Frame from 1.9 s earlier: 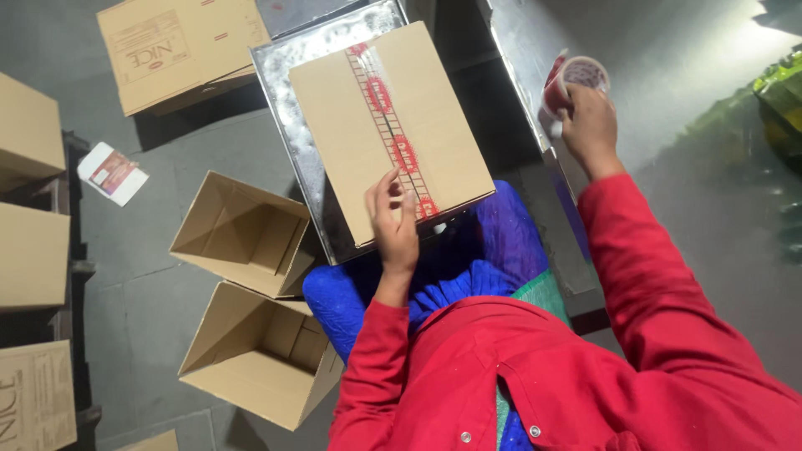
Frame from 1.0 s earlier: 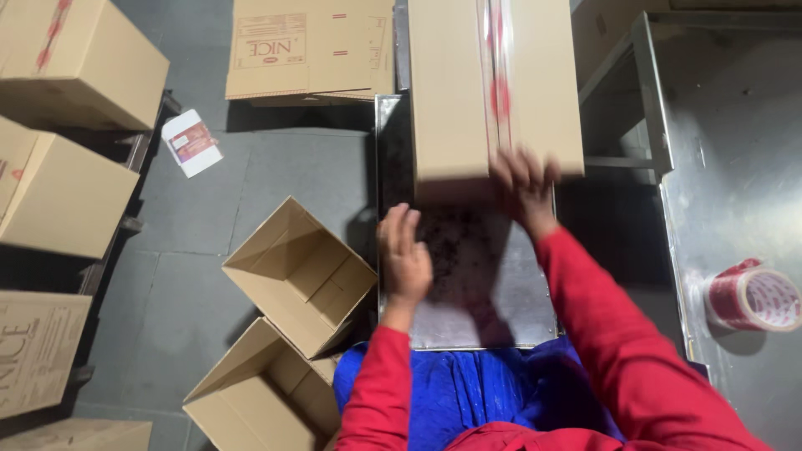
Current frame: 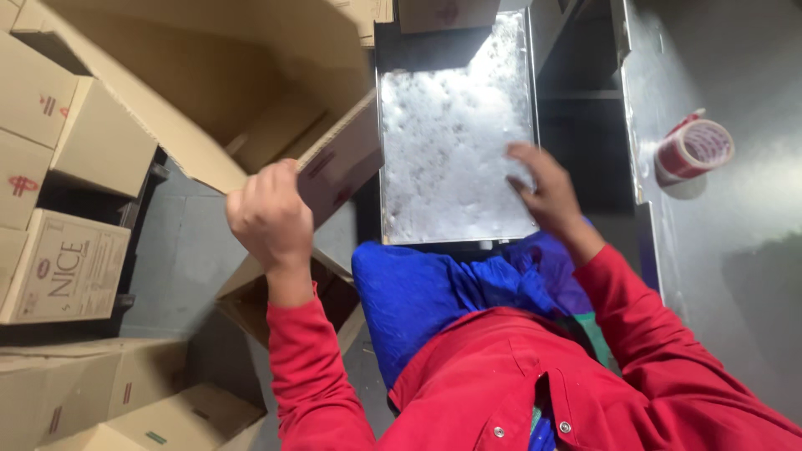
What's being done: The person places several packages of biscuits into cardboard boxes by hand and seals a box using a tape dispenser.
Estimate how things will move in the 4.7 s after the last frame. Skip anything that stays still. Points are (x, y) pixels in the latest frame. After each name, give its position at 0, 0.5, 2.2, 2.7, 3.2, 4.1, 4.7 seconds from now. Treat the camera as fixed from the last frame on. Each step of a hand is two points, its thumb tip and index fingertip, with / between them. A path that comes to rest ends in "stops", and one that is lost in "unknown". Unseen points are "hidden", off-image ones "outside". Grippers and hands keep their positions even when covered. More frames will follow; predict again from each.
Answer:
red tape roll: (693, 149) (693, 149) (791, 92) outside stops
open cardboard box: (238, 100) (499, 165) (493, 114) (549, 128) (529, 149) stops
green biscuit bundle: hidden hidden hidden outside (766, 292) (746, 379) outside
green biscuit bundle: hidden hidden hidden hidden outside (745, 268) (740, 295)
left hand: (289, 176)/(296, 169) (445, 198)/(428, 163) (502, 229)/(497, 211) (587, 266)/(611, 233) (713, 337)/(768, 328) (774, 363)/(797, 348) (726, 308)/(749, 272)
right hand: (509, 178)/(510, 154) (565, 168)/(571, 111) (728, 139)/(758, 111) outside outside outside outside

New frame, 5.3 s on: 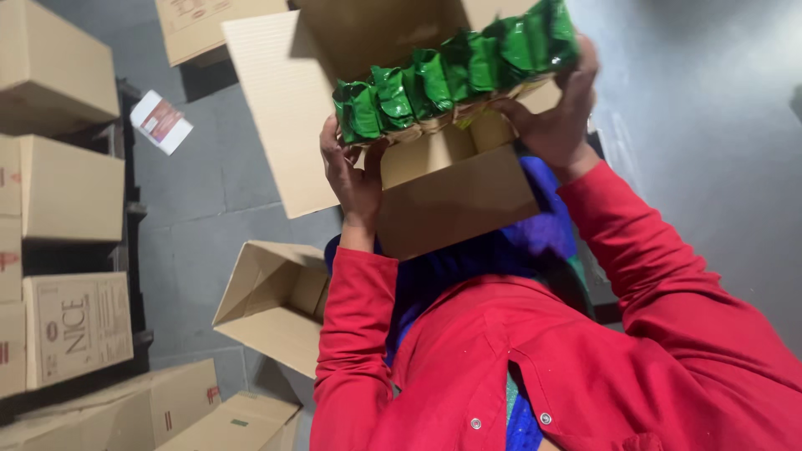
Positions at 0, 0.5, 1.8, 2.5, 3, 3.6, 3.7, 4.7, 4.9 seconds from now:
green biscuit bundle: (508, 56) (449, 137) stops
green biscuit bundle: (388, 100) (400, 151) stops
green biscuit bundle: hidden hidden (720, 147) (698, 147) (694, 177) (682, 180) (693, 177) (373, 86) (373, 86)
green biscuit bundle: hidden hidden outside (790, 212) (749, 251) (751, 240) (784, 234) (423, 74) (423, 74)
left hand: (386, 141)/(339, 114) (369, 167)/(337, 128) (680, 197)/(715, 146) (678, 179)/(681, 108) (669, 192)/(670, 133) (665, 183)/(669, 150) (663, 183)/(674, 130) (363, 139)/(320, 94) (383, 163)/(353, 121)
right hand: (490, 104)/(566, 39) (500, 119)/(510, 79) outside outside (764, 265)/(768, 219) (778, 246)/outside (798, 239)/outside (431, 88)/(413, 43) (446, 124)/(430, 89)

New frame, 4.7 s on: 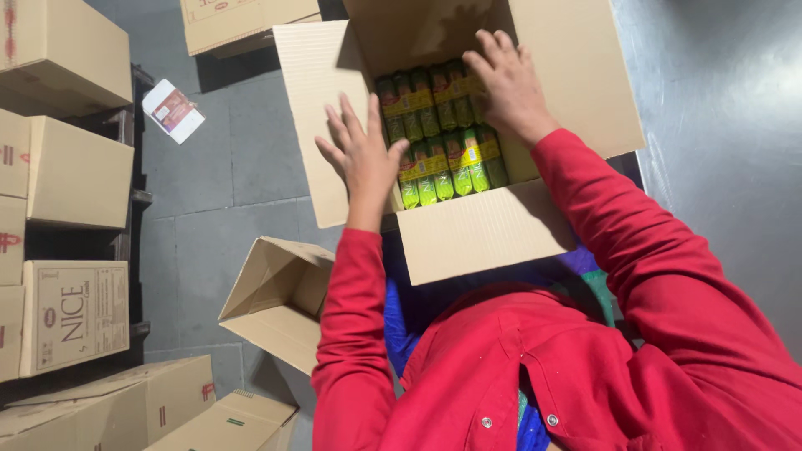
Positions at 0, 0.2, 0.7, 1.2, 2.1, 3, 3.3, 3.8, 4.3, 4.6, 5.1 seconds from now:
green biscuit bundle: hidden hidden outside outside (689, 203) (405, 143) (433, 153) stops
green biscuit bundle: hidden hidden hidden outside (790, 242) (495, 123) (489, 147) stops
green biscuit bundle: hidden hidden hidden hidden hidden hidden hidden hidden outside outside (717, 202)
green biscuit bundle: hidden hidden hidden hidden hidden hidden hidden hidden outside outside (790, 230)
left hand: (407, 145)/(371, 96) (427, 170)/(403, 126) (585, 265)/(602, 222) (712, 273)/(766, 237) (686, 210)/(679, 182) (393, 178)/(352, 118) (495, 223)/(487, 168) (704, 282)/(739, 264) (683, 272)/(716, 264) (713, 280)/(747, 258) (785, 235)/(786, 210)
right hand: (479, 99)/(469, 54) (492, 137)/(483, 101) outside outside (792, 277)/outside (525, 154)/(554, 128) (626, 162)/(636, 147) outside outside outside outside

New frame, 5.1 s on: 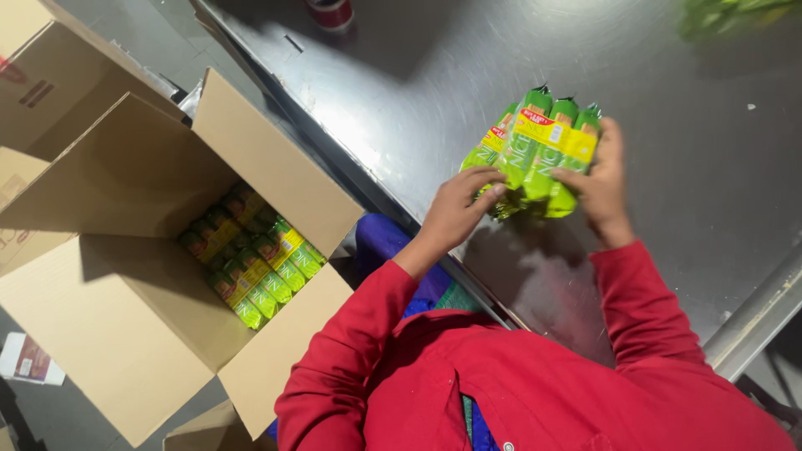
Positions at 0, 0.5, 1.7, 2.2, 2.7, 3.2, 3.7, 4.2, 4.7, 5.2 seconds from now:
green biscuit bundle: (495, 157) (513, 162) (195, 234) stops
green biscuit bundle: (551, 144) (588, 176) (233, 199) stops
green biscuit bundle: hidden hidden hidden (589, 3) outside (487, 176) (511, 215) (536, 207) (583, 165) (277, 216)
green biscuit bundle: hidden hidden hidden (586, 36) (586, 36) (552, 69) (528, 141) (484, 154) (482, 156) (193, 286)
left hand: (500, 189)/(494, 167) (490, 192)/(477, 162) (179, 294)/(110, 282) (254, 246)/(250, 252) (248, 244)/(243, 246) (391, 214)/(392, 185) (489, 194)/(507, 159) (498, 173)/(487, 150) (444, 204)/(412, 164) (187, 350)/(97, 368)
right hand: (556, 172)/(604, 116) (604, 197)/(632, 155) (251, 246)/(219, 229) (445, 131)/(445, 103) (628, 35)/(654, 4) (542, 89)/(567, 57) (559, 170)/(557, 145) (571, 224)/(559, 210) (540, 210)/(630, 171) (284, 267)/(293, 211)

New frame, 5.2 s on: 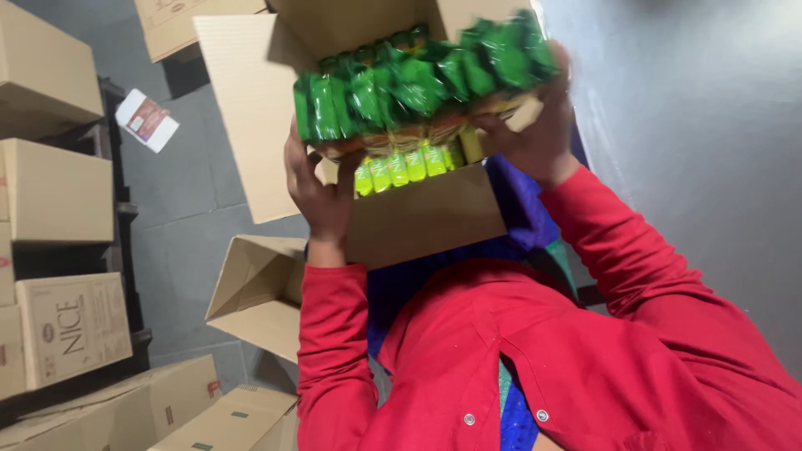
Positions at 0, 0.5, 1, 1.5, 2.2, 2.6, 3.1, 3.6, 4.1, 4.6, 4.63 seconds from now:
green biscuit bundle: (489, 73) (433, 125) stops
green biscuit bundle: (357, 106) (383, 139) stops
green biscuit bundle: outside outside outside (759, 182) (734, 184) (684, 165) (678, 178) (492, 61) (353, 77) (344, 74) (344, 73)
green biscuit bundle: hidden hidden hidden outside outside (795, 215) (772, 201) (745, 36) (403, 46) stops
left hand: (359, 150)/(297, 119) (555, 229)/(562, 184) (643, 238)/(675, 209) (636, 230)/(673, 199) (687, 203)/(702, 140) (659, 187)/(643, 146) (653, 193)/(649, 152) (426, 95)/(385, 63) (383, 83)/(353, 39) (405, 74)/(380, 31) (405, 75)/(381, 32)
right hand: (481, 122)/(532, 66) (669, 131)/(699, 100) outside outside outside (780, 246)/outside (793, 208)/outside (690, 75)/outside (458, 111)/(452, 69) (466, 132)/(461, 103) (466, 130)/(460, 101)

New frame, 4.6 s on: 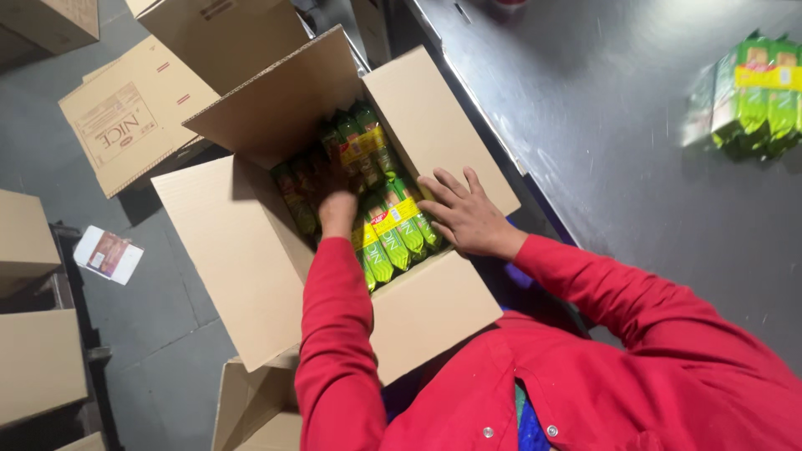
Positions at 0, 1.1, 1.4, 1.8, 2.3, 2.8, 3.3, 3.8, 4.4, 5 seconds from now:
green biscuit bundle: (305, 188) (303, 189) (292, 177) (298, 193) (298, 193) (298, 193) (298, 193) (298, 193) hidden hidden
green biscuit bundle: (752, 94) (752, 94) (752, 94) (683, 120) (623, 76) (612, 77) (605, 130) (641, 187) (314, 303) (340, 260)
green biscuit bundle: hidden hidden hidden hidden outside outside (657, 116) (736, 168) (394, 216) (401, 217)
left hand: (363, 179)/(332, 148) (359, 192)/(326, 182) (342, 180)/(322, 180) (602, 206)/(621, 158) (594, 154)/(603, 123) (593, 153)/(601, 123) (573, 164)/(545, 139) (583, 200)/(565, 149) (326, 303)/(280, 283) (418, 221)/(394, 179)
right hand: (435, 228)/(423, 204) (434, 228)/(422, 208) (572, 126)/(591, 87) (639, 153)/(658, 134) outside outside (638, 200)/(651, 161) (686, 196)/(783, 177) (433, 237)/(447, 204) (482, 244)/(485, 211)

